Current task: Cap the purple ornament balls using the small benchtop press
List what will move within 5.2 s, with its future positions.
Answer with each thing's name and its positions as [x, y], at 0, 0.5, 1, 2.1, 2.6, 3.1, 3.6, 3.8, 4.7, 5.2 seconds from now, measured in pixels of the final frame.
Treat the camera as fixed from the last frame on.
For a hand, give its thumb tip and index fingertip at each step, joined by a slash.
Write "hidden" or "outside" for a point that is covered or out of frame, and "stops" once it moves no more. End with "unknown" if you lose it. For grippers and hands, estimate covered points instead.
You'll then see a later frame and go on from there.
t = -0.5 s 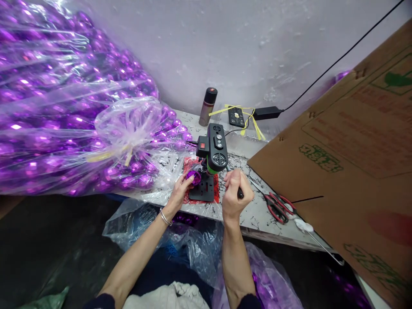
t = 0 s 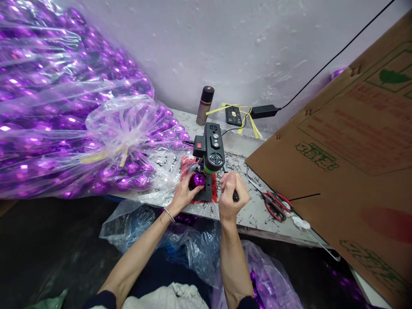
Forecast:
purple ornament ball: [198, 180] [202, 181] [202, 180] [197, 191] [182, 229] hidden hidden hidden hidden hidden
purple ornament ball: hidden hidden hidden hidden hidden hidden [180, 185] [184, 184] [195, 179] [201, 181]
black press lever handle: [234, 189] [230, 193] [224, 198] [234, 189] [228, 195] [227, 195] [233, 190] [233, 189] [234, 189] [231, 192]
left hand: [202, 186]/[196, 174] [207, 188]/[201, 174] [207, 188]/[202, 175] [202, 198]/[199, 182] [155, 157]/[158, 153] [166, 151]/[162, 145] [180, 183]/[178, 179] [184, 179]/[183, 174] [200, 183]/[192, 173] [207, 189]/[201, 174]
right hand: [231, 176]/[222, 191] [226, 183]/[218, 194] [222, 194]/[212, 198] [232, 176]/[222, 191] [225, 184]/[216, 195] [225, 185]/[216, 196] [230, 177]/[221, 192] [231, 175]/[222, 192] [230, 175]/[222, 192] [228, 180]/[219, 192]

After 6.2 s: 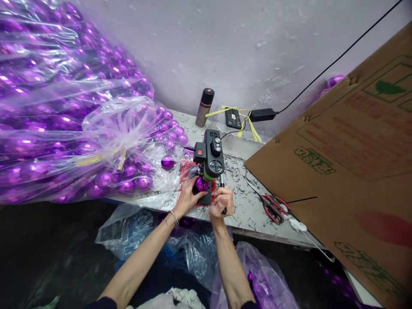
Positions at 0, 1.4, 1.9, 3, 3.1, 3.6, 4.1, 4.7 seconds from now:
purple ornament ball: [168, 163] [172, 163] [196, 187] [202, 184] [202, 184] [202, 185] [201, 186] [201, 201]
black press lever handle: [223, 203] [229, 199] [237, 192] [224, 202] [224, 202] [224, 202] [233, 195] [229, 199]
left hand: [206, 191]/[200, 178] [178, 166]/[175, 159] [202, 194]/[194, 178] [205, 192]/[201, 177] [206, 192]/[201, 177] [206, 192]/[202, 177] [207, 193]/[203, 176] [176, 148]/[172, 139]
right hand: [223, 198]/[214, 203] [227, 189]/[218, 201] [234, 177]/[225, 195] [223, 195]/[213, 202] [222, 196]/[213, 202] [222, 198]/[213, 202] [234, 185]/[222, 196] [228, 189]/[217, 199]

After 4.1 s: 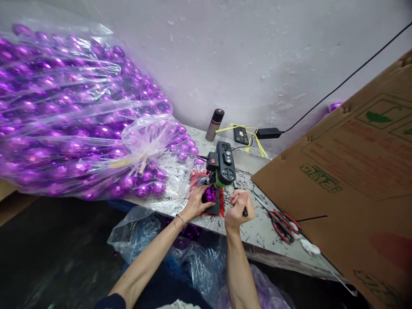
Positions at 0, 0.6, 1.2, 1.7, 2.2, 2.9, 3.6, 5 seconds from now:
purple ornament ball: [210, 195] [211, 207] [211, 207] hidden hidden hidden hidden hidden
purple ornament ball: hidden hidden [190, 184] [210, 189] [212, 189] [216, 189] stops
left hand: [215, 204]/[212, 187] [187, 159]/[184, 150] [182, 183]/[187, 182] [208, 199]/[202, 184] [208, 200]/[203, 186] [212, 200]/[209, 186] stops

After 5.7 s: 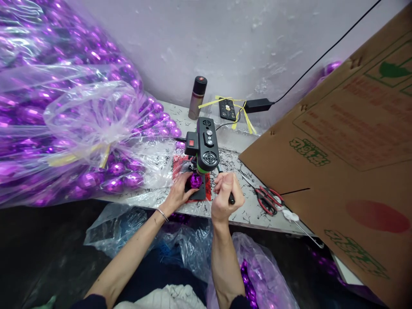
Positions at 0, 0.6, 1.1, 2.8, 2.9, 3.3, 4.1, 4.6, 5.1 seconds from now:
purple ornament ball: [196, 180] [194, 180] [193, 178] [157, 231] [157, 231] hidden hidden hidden hidden
purple ornament ball: hidden hidden hidden hidden [179, 152] [179, 172] [193, 179] [195, 180] [196, 181]
black press lever handle: [229, 191] [219, 198] [217, 199] [222, 197] [222, 196] [227, 191] [229, 191] [220, 198] [217, 199]
right hand: [227, 176]/[215, 192] [217, 190]/[207, 198] [217, 194]/[207, 200] [221, 186]/[210, 197] [220, 186]/[210, 197] [226, 176]/[215, 192] [227, 177]/[215, 193] [219, 189]/[208, 197] [217, 193]/[206, 199]

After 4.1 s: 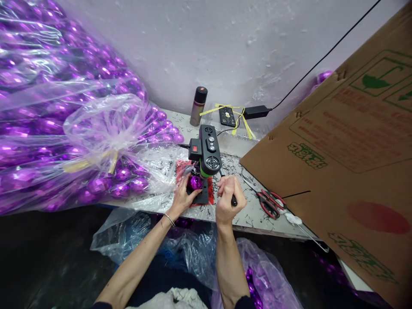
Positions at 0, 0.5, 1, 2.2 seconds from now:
purple ornament ball: [196, 183] [198, 184] [198, 185] [193, 212]
black press lever handle: [231, 193] [223, 201] [220, 202] [229, 195]
left hand: [200, 189]/[192, 174] [201, 191]/[197, 177] [202, 191]/[197, 177] [189, 218]/[192, 202]
right hand: [229, 180]/[218, 195] [222, 192]/[211, 200] [220, 196]/[210, 202] [228, 181]/[217, 195]

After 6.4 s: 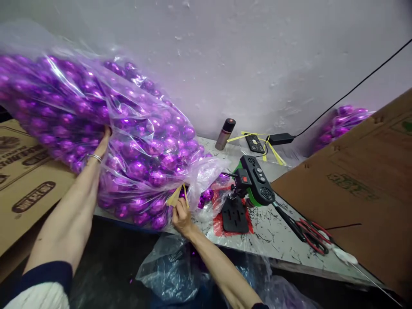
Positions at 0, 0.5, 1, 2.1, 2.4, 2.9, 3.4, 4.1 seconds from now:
purple ornament ball: hidden [210, 196] [210, 196] [226, 206] [230, 207] [235, 212] stops
large clear bag of purple balls: [113, 142] [107, 142] [126, 152] [167, 154] stops
black press lever handle: [293, 227] [293, 227] [293, 227] [293, 227] [293, 227] [293, 227] [315, 228] [289, 231]

